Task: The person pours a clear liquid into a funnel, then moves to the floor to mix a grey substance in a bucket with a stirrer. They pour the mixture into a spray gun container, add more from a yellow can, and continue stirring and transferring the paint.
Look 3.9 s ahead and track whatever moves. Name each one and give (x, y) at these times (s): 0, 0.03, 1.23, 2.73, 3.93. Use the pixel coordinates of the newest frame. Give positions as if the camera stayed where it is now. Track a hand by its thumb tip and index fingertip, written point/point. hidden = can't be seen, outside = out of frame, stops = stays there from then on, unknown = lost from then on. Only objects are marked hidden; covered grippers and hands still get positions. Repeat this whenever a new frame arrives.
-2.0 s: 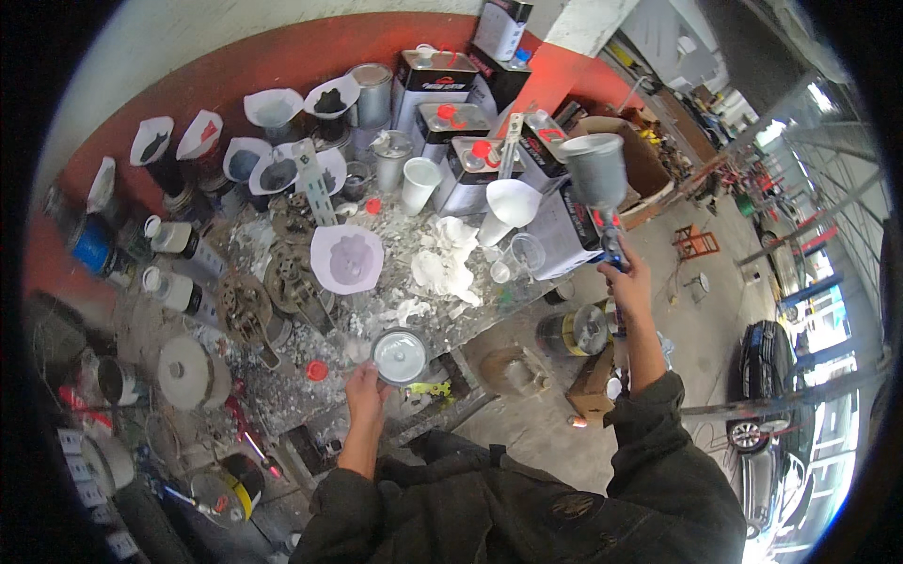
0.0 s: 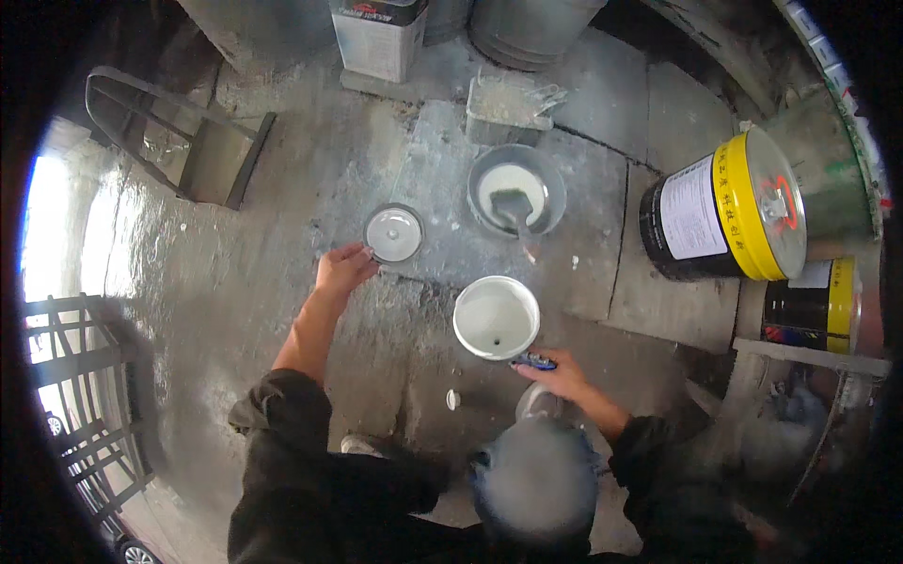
blue spray gun with grey cup: (504, 336) (503, 330) (371, 228) (423, 221) (399, 210)
paint-covered brush: (518, 220) (518, 220) (510, 214) (513, 174) (522, 194)
left hand: (364, 250)/(366, 248) (366, 247)/(368, 244) (354, 279)/(329, 298) (384, 257)/(359, 262) (360, 249)/(337, 253)
right hand: (519, 369)/(522, 351) (516, 366)/(517, 348) (523, 258)/(519, 236) (573, 177)/(558, 178) (547, 213)/(553, 209)

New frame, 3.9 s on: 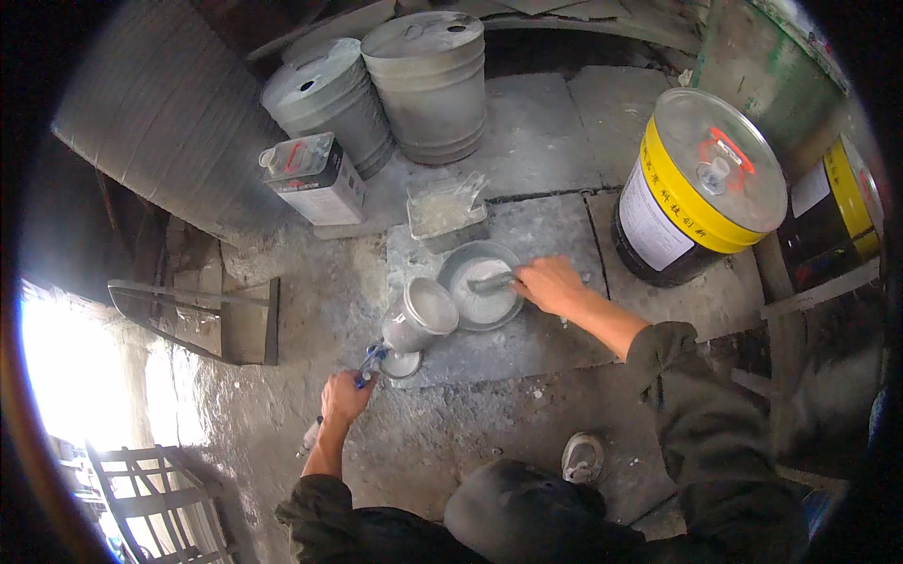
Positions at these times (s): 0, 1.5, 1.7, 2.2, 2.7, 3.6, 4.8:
blue spray gun with grey cup: (398, 337) (392, 336) (404, 334) (390, 327) (383, 324) (394, 332) (387, 332)
paint-covered brush: (497, 282) (453, 293) (443, 307) (439, 290) (498, 275) (454, 291) (451, 283)
left hand: (377, 379)/(361, 386) (371, 375)/(359, 376) (381, 372)/(368, 374) (369, 369)/(356, 369) (359, 371)/(349, 370) (369, 372)/(359, 368) (367, 372)/(355, 372)
right hand: (515, 294)/(522, 287) (480, 290)/(476, 282) (466, 309)/(473, 300) (465, 299)/(471, 292) (509, 278)/(513, 271) (481, 293)/(482, 289) (480, 293)/(483, 283)

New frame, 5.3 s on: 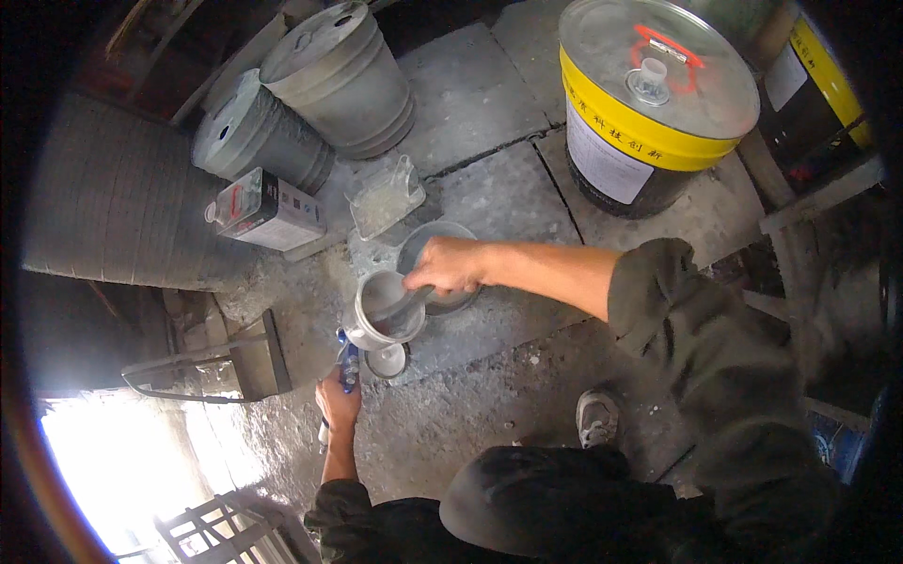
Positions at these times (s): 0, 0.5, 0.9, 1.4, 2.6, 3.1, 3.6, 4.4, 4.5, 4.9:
blue spray gun with grey cup: (363, 334) (341, 316) (332, 306) (356, 327) (374, 318) (331, 302) (347, 439) (381, 505) (371, 513) (371, 512)
paint-covered brush: (399, 303) (455, 231) (463, 253) (459, 262) (446, 272) (473, 246) (475, 251) (498, 226) (491, 237) (475, 244)
left hand: (353, 378)/(345, 374) (321, 374)/(318, 368) (316, 367)/(309, 365) (350, 369)/(341, 380) (355, 369)/(350, 360) (325, 358)/(313, 353) (370, 474)/(372, 483) (415, 525)/(404, 530) (400, 511)/(394, 512) (383, 368)/(390, 365)
right hand: (402, 287)/(423, 293) (479, 210)/(496, 217) (478, 253)/(489, 249) (476, 266)/(472, 256) (452, 251)/(457, 245) (491, 231)/(499, 219) (477, 235)/(482, 231) (498, 212)/(507, 203) (492, 220)/(499, 213) (482, 242)/(484, 236)

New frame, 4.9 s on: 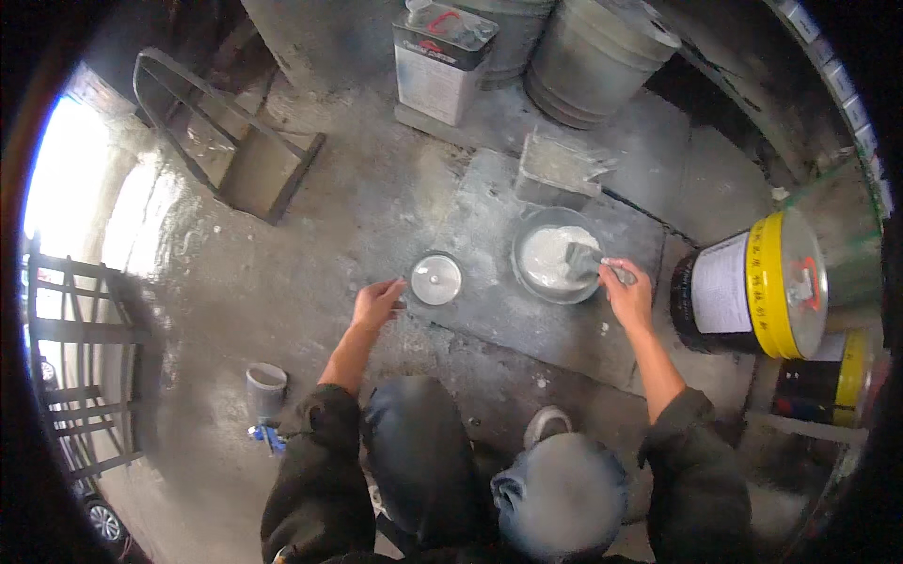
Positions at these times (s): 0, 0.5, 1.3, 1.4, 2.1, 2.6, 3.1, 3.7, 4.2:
round grey cup lid: (436, 279) (497, 249) (557, 241) (561, 241) (553, 252) (559, 252) (557, 253) (558, 260) (569, 258)
left hand: (403, 285)/(405, 286) (475, 244)/(466, 251) (535, 251)/(532, 237) (542, 250)/(539, 239) (522, 263)/(526, 230) (521, 258)/(528, 232) (519, 257)/(534, 235) (521, 260)/(534, 236) (526, 257)/(543, 237)

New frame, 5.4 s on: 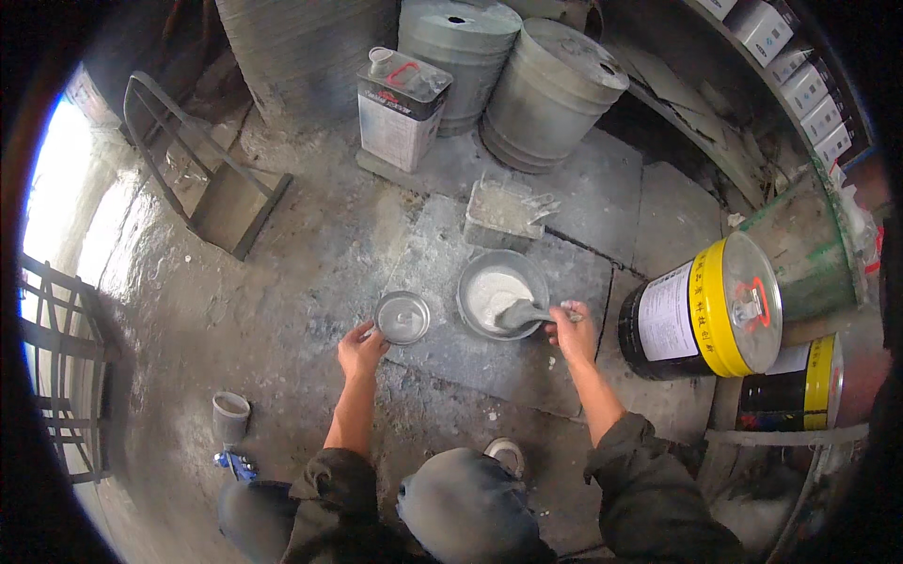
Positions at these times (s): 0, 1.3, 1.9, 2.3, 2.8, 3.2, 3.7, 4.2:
paint-covered brush: (533, 313) (580, 52) outside outside outside (512, 52) (521, 189) (519, 328)
round grey metal basin: (502, 295) (544, 39) outside outside outside outside (556, 102) (493, 312)
left hand: (378, 332)/(372, 323) (222, 400)/(218, 389) outside outside outside outside (267, 483)/(248, 481) (258, 487)/(244, 482)
right hand: (551, 310)/(558, 306) (596, 38)/(594, 52) outside outside outside outside (623, 106)/(612, 110) (552, 320)/(549, 326)

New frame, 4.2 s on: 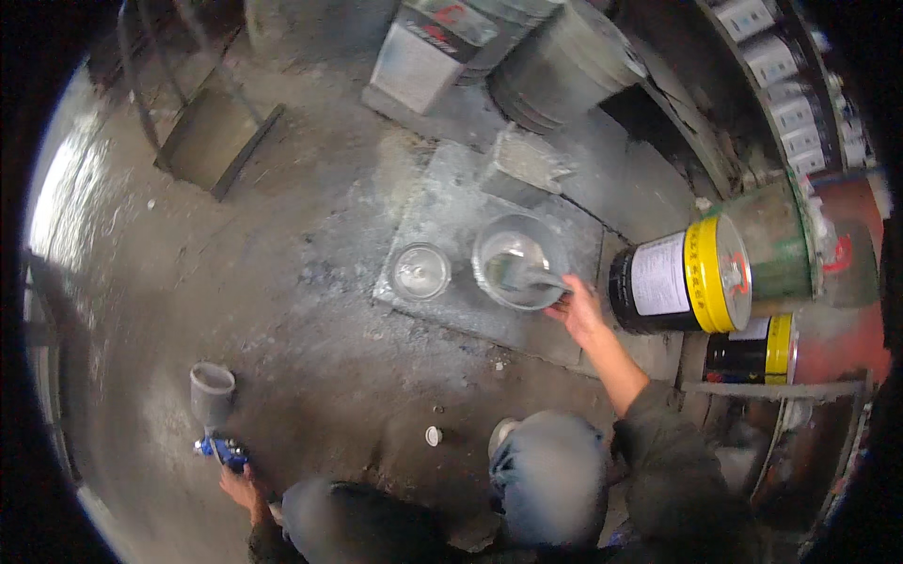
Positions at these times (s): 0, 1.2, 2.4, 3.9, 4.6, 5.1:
blue spray gun with grey cup: (212, 420) (463, 392) (454, 408) (468, 399) (442, 411) (392, 430)
black and yellow drum with red handle: (680, 279) (692, 280) (598, 341) (633, 341) (685, 281) (696, 294)
left hand: (242, 467)/(226, 463) (411, 418)/(397, 412) (395, 445)/(380, 435) (409, 434)/(397, 424) (395, 441)/(383, 434) (363, 468)/(346, 460)
right hand: (568, 273)/(559, 279) (735, 253)/(728, 267) (525, 374)/(516, 386) (606, 357)/(602, 378) (741, 258)/(733, 262) (454, 302)/(445, 241)

